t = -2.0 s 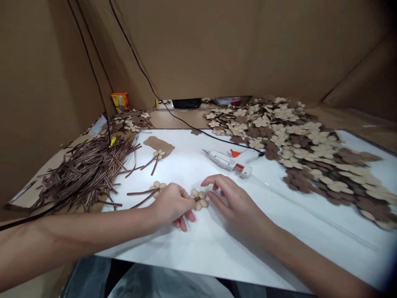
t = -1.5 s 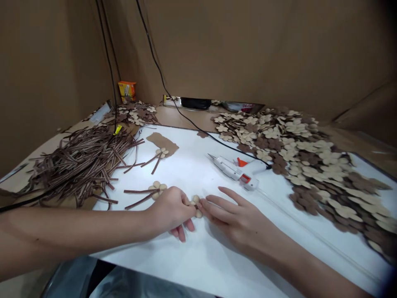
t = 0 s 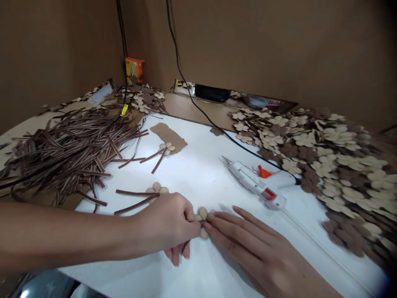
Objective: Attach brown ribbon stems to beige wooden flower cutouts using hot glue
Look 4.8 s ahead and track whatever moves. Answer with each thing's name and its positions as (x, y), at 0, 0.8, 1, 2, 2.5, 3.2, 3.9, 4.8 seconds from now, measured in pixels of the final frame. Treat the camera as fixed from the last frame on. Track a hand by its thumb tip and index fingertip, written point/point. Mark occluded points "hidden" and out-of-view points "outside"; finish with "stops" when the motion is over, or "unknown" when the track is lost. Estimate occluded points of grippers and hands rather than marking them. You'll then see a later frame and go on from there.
beige flower with brown ribbon stems: (158, 191) (160, 196) (160, 194) (159, 194) (160, 195) (159, 193) (157, 191) (147, 189)
left hand: (197, 230)/(191, 236) (137, 205)/(163, 195) (138, 208)/(165, 197) (128, 200)/(160, 195) (126, 201)/(161, 193) (131, 195)/(161, 189) (134, 197)/(158, 188) (132, 182)/(153, 188)

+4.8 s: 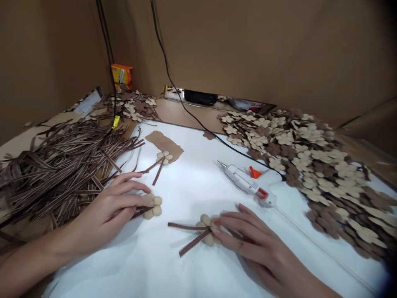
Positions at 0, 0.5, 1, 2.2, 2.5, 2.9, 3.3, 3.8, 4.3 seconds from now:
beige flower with brown ribbon stems: (207, 229) (210, 229) (210, 229) (222, 218) (205, 222) (182, 221) (147, 216) (149, 207) (153, 228)
left hand: (136, 200)/(157, 203) (136, 191)/(149, 190) (145, 210)/(156, 194) (143, 211)/(160, 201) (141, 211)/(158, 201) (144, 243)/(157, 197) (144, 220)/(151, 213) (138, 212)/(145, 216) (132, 217)/(141, 198)
right hand: (239, 241)/(211, 231) (243, 234)/(218, 214) (230, 229)/(211, 206) (229, 221)/(229, 217) (219, 226)/(219, 223) (197, 228)/(192, 224) (160, 222)/(147, 215) (178, 184)/(163, 180) (203, 168)/(167, 160)

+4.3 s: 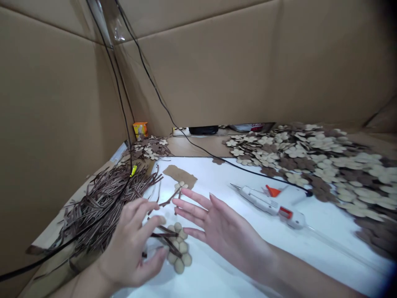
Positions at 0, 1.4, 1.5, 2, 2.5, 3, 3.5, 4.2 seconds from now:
left hand: (162, 242)/(166, 224) (169, 208)/(181, 212) (181, 217)/(193, 220) (201, 213)/(194, 218) (160, 183)/(161, 190) (156, 167)/(158, 174) (233, 248)/(256, 226) (222, 229)/(239, 200)
right hand: (208, 193)/(181, 190) (209, 189)/(205, 199) (214, 186)/(204, 195) (223, 186)/(198, 187) (215, 202)/(207, 201) (214, 200)/(201, 190) (235, 177)/(205, 172) (224, 185)/(188, 187)

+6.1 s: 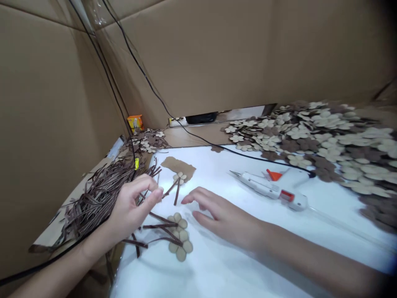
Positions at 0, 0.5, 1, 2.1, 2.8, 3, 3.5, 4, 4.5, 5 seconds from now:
beige flower with brown ribbon stems: (181, 245) (182, 242) (185, 232) (179, 211) (182, 212) (184, 216) (181, 212) (176, 201) (176, 195) (180, 199)
beige flower with brown ribbon stems: (177, 224) (177, 229) (182, 222) (185, 219) hidden hidden hidden hidden hidden hidden
white hot glue gun with orange trigger: (274, 189) (274, 189) (274, 189) (274, 189) (274, 189) (274, 189) (274, 189) (274, 189) (287, 198) (234, 236)
left hand: (163, 190)/(157, 204) (171, 217)/(163, 219) (176, 221)/(172, 220) (187, 223)/(182, 210) (183, 217)/(182, 211) (180, 217)/(178, 219) (180, 209)/(179, 217) (177, 199)/(178, 203) (176, 194)/(176, 195) (177, 198)/(177, 200)
right hand: (195, 209)/(184, 204) (181, 248)/(179, 229) (182, 227)/(179, 219) (182, 204)/(181, 202) (185, 210)/(184, 196) (187, 213)/(184, 197) (237, 186)/(227, 182) (302, 180)/(272, 174) (276, 198)/(265, 187) (258, 236)/(230, 227)

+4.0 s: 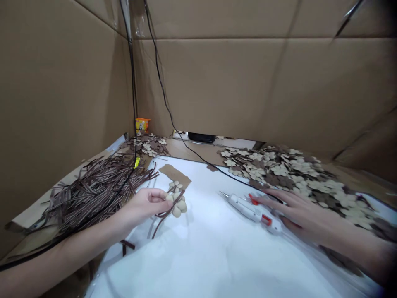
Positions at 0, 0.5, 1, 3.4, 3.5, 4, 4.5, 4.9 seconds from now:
beige flower with brown ribbon stems: (177, 204) (174, 199) (177, 203) (174, 194) (175, 196) (175, 203) (184, 222) (179, 224)
white hot glue gun with orange trigger: (255, 212) (265, 219) (218, 243) (262, 204) (261, 201) (249, 204) (244, 204) (244, 204)
left hand: (179, 201)/(176, 206) (176, 198)/(173, 200) (175, 202)/(172, 205) (173, 194)/(172, 195) (173, 194)/(172, 196) (175, 199)/(173, 202) (182, 219)/(181, 221) (185, 217)/(179, 222)
right hand: (279, 209)/(256, 199) (258, 220)/(251, 209) (240, 251)/(217, 239) (255, 211)/(250, 204) (264, 209)/(257, 195) (272, 201)/(251, 196) (190, 215)/(190, 218) (196, 231)/(191, 235)

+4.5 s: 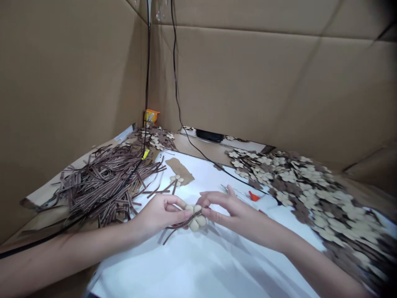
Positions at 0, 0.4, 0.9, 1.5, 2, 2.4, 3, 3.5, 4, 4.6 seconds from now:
beige flower with brown ribbon stems: (195, 216) (192, 218) (194, 217) (196, 216) (198, 215) (197, 214) (194, 211) (194, 215) (191, 217) (189, 211)
left hand: (194, 213)/(191, 215) (199, 212)/(189, 216) (199, 215)/(191, 219) (201, 216)/(192, 218) (201, 215)/(194, 218) (203, 223)/(193, 217) (198, 217)/(189, 209) (198, 214)/(202, 212) (196, 214)/(195, 226) (197, 214)/(195, 218)
right hand: (202, 210)/(200, 214) (209, 226)/(203, 230) (203, 238)/(197, 236) (222, 249)/(202, 233) (217, 252)/(202, 234) (219, 252)/(219, 222) (198, 231)/(197, 240) (200, 248)/(199, 253) (201, 245)/(195, 248) (199, 235)/(194, 237)

